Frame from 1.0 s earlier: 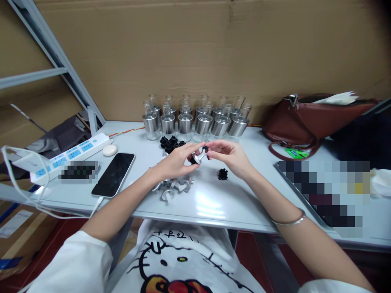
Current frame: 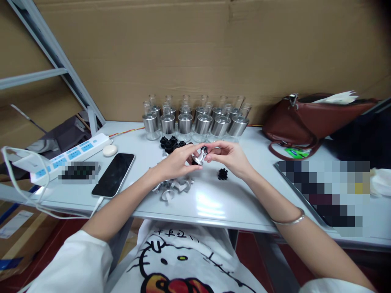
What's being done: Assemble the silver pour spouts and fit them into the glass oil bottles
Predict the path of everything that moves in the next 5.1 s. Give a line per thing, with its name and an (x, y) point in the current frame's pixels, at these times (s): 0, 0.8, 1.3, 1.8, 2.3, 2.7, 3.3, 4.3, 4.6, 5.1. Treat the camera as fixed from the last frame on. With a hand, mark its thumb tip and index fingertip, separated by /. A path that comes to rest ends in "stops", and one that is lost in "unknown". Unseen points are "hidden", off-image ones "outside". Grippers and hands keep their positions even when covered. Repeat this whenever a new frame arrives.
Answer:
silver pour spout with black lever and stopper: (200, 155) (202, 160) (204, 163) (205, 158) (204, 155) (203, 150) (271, 94) (222, 116) (221, 122) (223, 147)
glass oil bottle with steel sleeve: (238, 127) (238, 127) (238, 127) (238, 127) (238, 127) (238, 127) (238, 128) (208, 174) (203, 174) (200, 173)
left hand: (202, 169)/(208, 146) (204, 174)/(207, 150) (208, 177)/(207, 153) (206, 170)/(205, 149) (205, 165)/(200, 146) (204, 162)/(196, 147) (193, 152)/(196, 144) (188, 188)/(197, 172) (209, 196)/(216, 168) (208, 190)/(217, 148)
right hand: (206, 158)/(204, 148) (209, 159)/(198, 157) (207, 159)/(199, 164) (209, 152)/(201, 158) (210, 157)/(198, 156) (206, 154)/(201, 153) (268, 87)/(264, 97) (220, 116)/(216, 121) (221, 125)/(213, 127) (224, 158)/(212, 147)

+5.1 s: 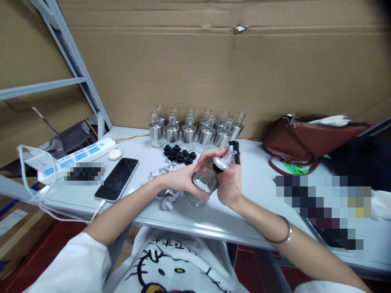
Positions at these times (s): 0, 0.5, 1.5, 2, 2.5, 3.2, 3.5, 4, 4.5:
silver pour spout with black lever and stopper: (225, 160) (218, 152) (216, 160) (215, 166) (216, 170) (215, 169) (213, 169) (239, 158) (269, 115)
glass oil bottle with steel sleeve: (202, 182) (203, 182) (203, 185) (203, 188) (203, 189) (202, 189) (201, 189) (214, 179) (248, 142)
left hand: (209, 200)/(220, 159) (209, 201)/(217, 178) (209, 204)/(212, 181) (209, 207)/(211, 190) (208, 209)/(211, 187) (207, 209)/(220, 180) (205, 209)/(212, 189) (213, 193)/(218, 169) (196, 150)/(189, 155)
right hand: (227, 169)/(216, 158) (228, 158)/(210, 153) (220, 166)/(207, 158) (216, 172)/(207, 162) (215, 176)/(212, 168) (195, 187)/(210, 166) (201, 180)/(213, 171) (226, 168)/(231, 152) (258, 121)/(267, 116)

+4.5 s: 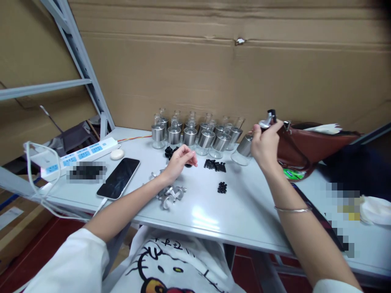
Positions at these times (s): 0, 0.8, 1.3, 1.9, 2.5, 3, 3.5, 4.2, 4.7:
silver pour spout with black lever and stopper: (268, 121) (249, 124) stops
glass oil bottle with steel sleeve: (247, 146) (239, 144) stops
silver pour spout: hidden hidden hidden (189, 184) (203, 168) (204, 169) (203, 170) (204, 174) (204, 174)
left hand: (197, 151)/(191, 156) (191, 143)/(184, 155) (193, 145)/(189, 160) (200, 153)/(198, 156) (204, 157)/(191, 167) (213, 190)/(197, 178) (211, 187)/(194, 179) (210, 188)/(191, 180) (209, 190)/(192, 179)
right hand: (257, 127)/(266, 122) (233, 143)/(242, 131) (184, 192)/(182, 189) (195, 181)/(189, 179) (209, 166)/(206, 165) (209, 165)/(204, 164) (210, 164)/(205, 165) (218, 179)/(217, 181) (214, 177)/(212, 177)

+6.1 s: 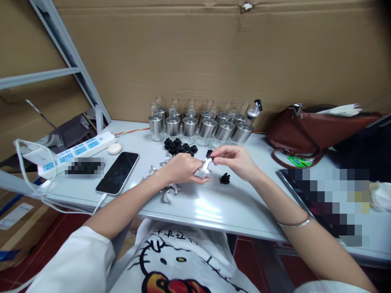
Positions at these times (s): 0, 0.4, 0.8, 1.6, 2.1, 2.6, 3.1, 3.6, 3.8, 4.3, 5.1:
silver pour spout: (205, 167) (205, 166) (205, 168) (206, 171) (212, 159) (212, 154) (211, 154) (224, 148) (218, 148) (216, 153) (215, 152)
small black spout cap: (209, 154) (210, 155) (214, 158) (214, 162) (218, 156) (223, 150) (222, 154) hidden hidden hidden hidden
black ribbed stopper: hidden hidden hidden hidden hidden hidden hidden (199, 148) (205, 149) (208, 153) (207, 152)
left hand: (209, 179)/(195, 173) (208, 178)/(196, 171) (208, 179)/(195, 172) (208, 180)/(195, 174) (191, 149)/(189, 150) (176, 148)/(178, 148) (178, 149)/(178, 151) (191, 149)/(192, 152) (194, 149)/(197, 153) (197, 152)/(200, 155) (197, 152)/(199, 156)
right hand: (213, 161)/(212, 157) (213, 156)/(202, 151) (214, 159)/(202, 161) (215, 162)/(205, 164) (220, 152)/(211, 153) (222, 149)/(215, 148) (222, 156)/(217, 151) (233, 149)/(231, 145) (229, 152)/(225, 147) (225, 154)/(222, 149) (217, 149)/(221, 150)

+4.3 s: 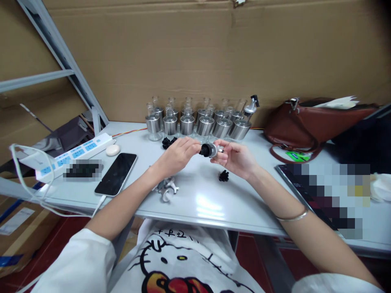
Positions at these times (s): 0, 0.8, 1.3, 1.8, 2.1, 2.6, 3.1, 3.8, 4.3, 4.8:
silver pour spout: (213, 151) (212, 150) (210, 149) (209, 150) (208, 152) (208, 152) (207, 150) hidden hidden (199, 145)
left hand: (194, 150)/(198, 153) (194, 151)/(197, 154) (197, 155)/(195, 153) (199, 155)/(199, 150) (199, 156)/(198, 153) (200, 155)/(201, 152) (199, 153)/(203, 146) (200, 154)/(200, 143) stops
right hand: (223, 151)/(219, 147) (214, 147)/(219, 147) (213, 149)/(219, 149) (213, 151)/(213, 150) (211, 153)/(214, 153) (212, 153)/(213, 153) (206, 149)/(205, 149) (207, 149)/(206, 147) (207, 151)/(206, 148) (208, 150)/(205, 145)

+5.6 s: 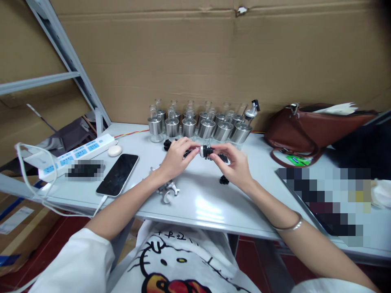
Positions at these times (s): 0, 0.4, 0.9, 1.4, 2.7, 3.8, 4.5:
black ribbed stopper: (208, 151) (207, 152) (210, 153) (211, 153) (202, 154) (202, 157) (204, 157)
left hand: (198, 149)/(200, 148) (198, 147)/(199, 149) (204, 150)/(199, 159) (205, 154)/(203, 158) (203, 158)/(204, 151) (204, 160)/(201, 154) (204, 161)/(204, 154)
right hand: (211, 155)/(211, 150) (211, 156)/(210, 153) (210, 157)/(210, 151) (212, 156)/(211, 152) (210, 158)/(205, 154) (204, 161)/(202, 156) (204, 162)/(203, 155)

